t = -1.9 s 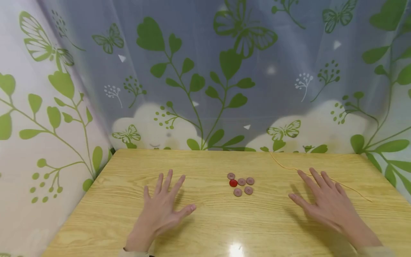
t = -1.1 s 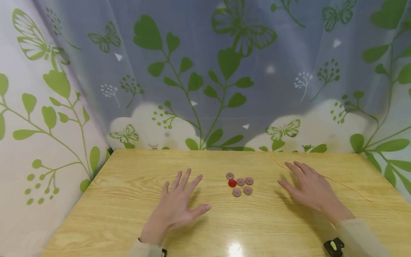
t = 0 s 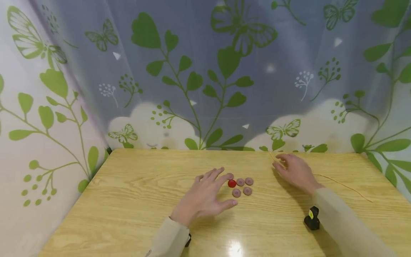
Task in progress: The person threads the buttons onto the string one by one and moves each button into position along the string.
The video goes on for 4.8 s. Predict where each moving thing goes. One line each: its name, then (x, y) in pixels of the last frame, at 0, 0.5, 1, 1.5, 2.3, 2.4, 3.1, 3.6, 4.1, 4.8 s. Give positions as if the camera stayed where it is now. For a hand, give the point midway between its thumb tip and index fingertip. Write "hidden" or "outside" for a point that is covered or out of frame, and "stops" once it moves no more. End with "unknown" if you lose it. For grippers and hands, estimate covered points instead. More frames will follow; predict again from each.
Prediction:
thin yellow string: (322, 176) (319, 175) (316, 174) (318, 174) (323, 175) (324, 175) (323, 175) (333, 184) (336, 190) (323, 188)
round mauve button: (247, 191) (247, 191) (247, 191) (247, 190) (246, 191) (247, 190) (245, 189) (240, 179) (236, 178) (237, 177)
left hand: (234, 184) (242, 187) (246, 186) (247, 187) (246, 188) (246, 189) (245, 186) (243, 177) (239, 176) (239, 175)
right hand: (271, 159) (268, 155) (269, 157) (273, 161) (277, 167) (277, 168) (275, 171) (271, 173) (266, 175) (263, 180)

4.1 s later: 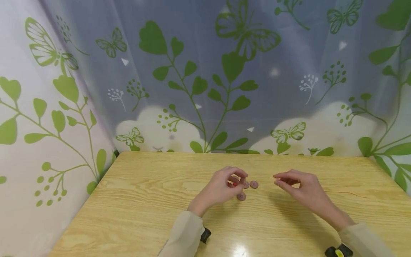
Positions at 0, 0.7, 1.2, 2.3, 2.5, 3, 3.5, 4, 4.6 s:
thin yellow string: (337, 192) (325, 193) (321, 194) (281, 193) (279, 192) (277, 194) (275, 194) stops
round mauve button: (241, 181) (242, 180) (242, 179) (246, 184) (247, 185) (249, 186) (250, 188) stops
left hand: (243, 179) (244, 178) (242, 177) (244, 183) (246, 185) stops
right hand: (271, 178) (268, 183) (264, 182) (255, 185) (255, 186) (254, 187) stops

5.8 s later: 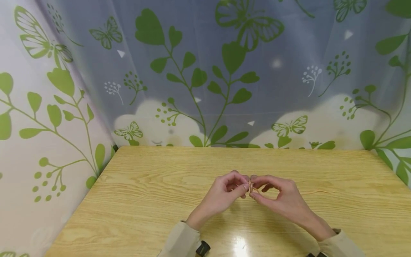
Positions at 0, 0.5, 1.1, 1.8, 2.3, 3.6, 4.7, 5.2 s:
thin yellow string: (258, 191) (259, 191) (264, 191) (266, 191) (269, 191) (258, 183) (260, 183) (261, 183)
round mauve button: (250, 188) (251, 188) (255, 188) (259, 188) (261, 187) (267, 186) (273, 186) (277, 187)
left hand: (246, 184) (241, 182) (238, 180) (234, 178) (232, 176) (224, 174) (218, 172) (216, 171)
right hand: (250, 186) (249, 185) (252, 186) (255, 185) (256, 184) (263, 184) (268, 184) (272, 184)

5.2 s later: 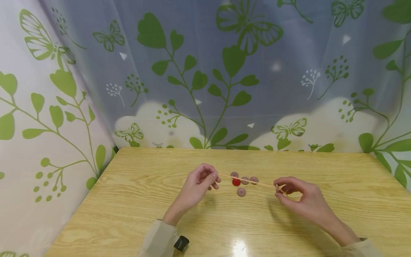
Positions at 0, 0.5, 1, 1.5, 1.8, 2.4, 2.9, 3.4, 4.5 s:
round mauve button: (277, 188) (281, 188) (283, 188) (287, 189) (289, 188) (292, 188) (294, 190) (297, 190) (301, 195)
left hand: (216, 172) (214, 171) (211, 171) (209, 171) (207, 170) (206, 170) stops
right hand: (272, 186) (275, 186) (278, 186) (282, 187) (283, 187) (287, 187) (289, 188) (292, 188) (295, 192)

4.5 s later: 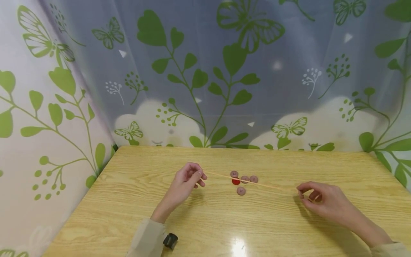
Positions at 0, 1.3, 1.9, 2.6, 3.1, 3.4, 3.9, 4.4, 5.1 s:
thin yellow string: (261, 184) (259, 184) (258, 184) (258, 184) (258, 186) (258, 190) (259, 195) stops
round mauve button: (301, 194) (306, 195) (308, 196) (309, 197) (309, 197) (308, 198) (306, 198) hidden hidden
left hand: (202, 170) (199, 168) (197, 167) (195, 167) (199, 169) (202, 170) (210, 172) (220, 173) (229, 177)
right hand: (295, 191) (300, 192) (302, 193) (303, 194) (302, 195) (301, 195) (301, 195) (290, 188) (268, 187)

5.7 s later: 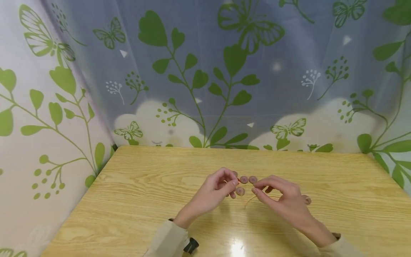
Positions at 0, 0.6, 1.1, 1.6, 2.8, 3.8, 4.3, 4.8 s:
thin yellow string: (252, 198) (247, 198) (248, 196) (259, 191) (269, 191) (269, 206) stops
left hand: (236, 179) (238, 180) (238, 181) (239, 182) (240, 185) stops
right hand: (253, 187) (241, 185) (244, 183) (244, 183) (255, 184) (261, 185) stops

